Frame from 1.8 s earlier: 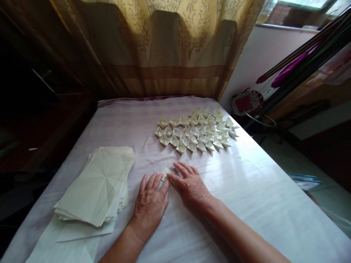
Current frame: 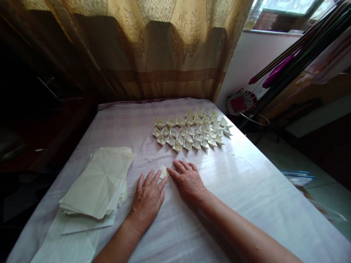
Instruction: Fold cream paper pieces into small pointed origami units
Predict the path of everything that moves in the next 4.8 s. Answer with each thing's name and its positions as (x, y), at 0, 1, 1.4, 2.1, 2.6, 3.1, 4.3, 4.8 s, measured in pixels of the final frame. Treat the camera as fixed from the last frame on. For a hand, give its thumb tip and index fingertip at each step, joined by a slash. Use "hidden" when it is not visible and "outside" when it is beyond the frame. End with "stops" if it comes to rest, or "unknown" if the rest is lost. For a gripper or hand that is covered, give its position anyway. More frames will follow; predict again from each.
left hand: (163, 189)/(167, 178) (164, 180)/(166, 177) (164, 181)/(163, 182) (158, 177)/(158, 180) (157, 176)/(157, 179) (158, 175)/(156, 179) (162, 178)/(162, 177) (162, 175)/(162, 177)
right hand: (174, 177)/(167, 169) (169, 180)/(164, 176) (168, 181)/(164, 179) (170, 175)/(170, 176) (171, 173)/(170, 173) (170, 172)/(170, 176) stops

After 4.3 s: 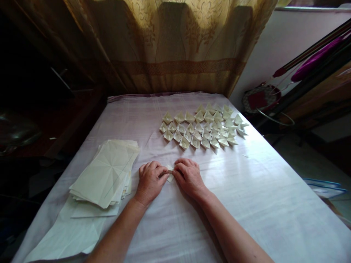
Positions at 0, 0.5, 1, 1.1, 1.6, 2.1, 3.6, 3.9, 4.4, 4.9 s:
left hand: (166, 174)/(167, 173) (167, 172)/(166, 174) (167, 171)/(163, 173) (166, 171)/(163, 172) (166, 170)/(162, 173) (166, 170)/(162, 172) (161, 171)/(168, 166) stops
right hand: (174, 170)/(174, 173) (174, 169)/(175, 174) (172, 169)/(174, 173) (173, 169)/(175, 173) (172, 168)/(174, 172) (172, 167)/(174, 171) (175, 168)/(174, 169) (175, 169)/(175, 170) (177, 168)/(176, 170) (183, 166)/(180, 166)

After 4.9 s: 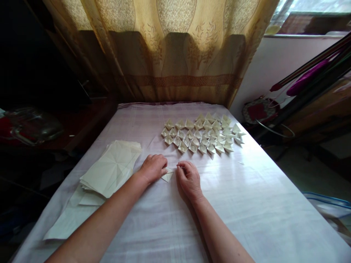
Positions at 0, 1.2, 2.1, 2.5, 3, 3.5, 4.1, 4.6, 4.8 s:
small folded cream paper piece: (168, 175) (166, 174) (165, 180) stops
left hand: (167, 171)/(165, 169) (161, 176)/(165, 173) (159, 180)/(157, 182) (158, 178)/(156, 181) (158, 178)/(156, 180) (155, 183)/(156, 183) (157, 182)/(157, 183) stops
right hand: (180, 167)/(177, 167) (172, 174)/(168, 175) (170, 179)/(171, 184) stops

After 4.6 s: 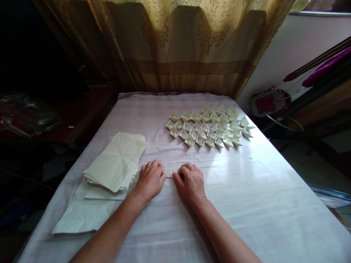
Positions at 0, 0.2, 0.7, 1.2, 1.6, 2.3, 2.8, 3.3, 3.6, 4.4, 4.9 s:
left hand: (164, 175)/(163, 176) (164, 174)/(163, 175) (163, 179)/(167, 178) (164, 178)/(163, 179) (163, 174)/(162, 176) (164, 174)/(166, 171) (165, 173)/(169, 169) stops
right hand: (175, 172)/(179, 178) (176, 171)/(178, 177) (175, 176)/(173, 175) (173, 177)/(174, 179) (175, 171)/(178, 177) (174, 171)/(176, 175) (171, 173)/(176, 174) (178, 173)/(179, 175) (178, 173)/(179, 175) (179, 173)/(179, 174) (178, 176)/(177, 171)

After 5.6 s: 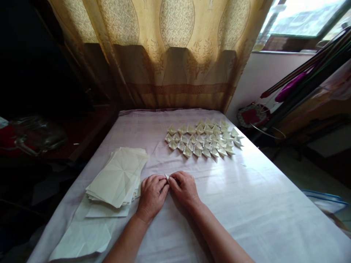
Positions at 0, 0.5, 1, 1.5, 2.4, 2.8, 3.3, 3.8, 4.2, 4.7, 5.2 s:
left hand: (167, 185)/(168, 182) (166, 183)/(167, 183) (166, 183)/(167, 177) (164, 182)/(167, 176) (164, 185)/(171, 180) (163, 193)/(173, 184) (163, 193)/(171, 186) (159, 195)/(171, 186) (160, 194)/(170, 187) (159, 192)/(169, 183) (165, 185)/(173, 179)
right hand: (170, 177)/(169, 180) (169, 186)/(168, 180) (170, 184)/(168, 180) (172, 184)/(167, 177) (177, 184)/(171, 183) (174, 186)/(169, 181) (175, 187)/(169, 180) (175, 184)/(169, 181) (175, 191)/(168, 185) stops

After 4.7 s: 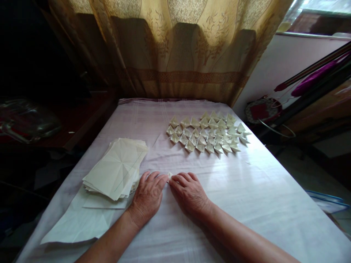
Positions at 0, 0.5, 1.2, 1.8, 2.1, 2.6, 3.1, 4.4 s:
left hand: (158, 186)/(169, 178) (165, 179)/(173, 174) (161, 181)/(169, 176) (156, 185)/(166, 178) (167, 177)/(165, 175) (167, 174)/(168, 167) (170, 169)/(168, 169) (169, 170)/(168, 174)
right hand: (173, 186)/(168, 183) (174, 188)/(168, 181) (173, 189)/(171, 187) (174, 192)/(170, 189) (176, 192)/(168, 183) (178, 186)/(171, 184) (172, 168)/(170, 171) (172, 168)/(171, 172)

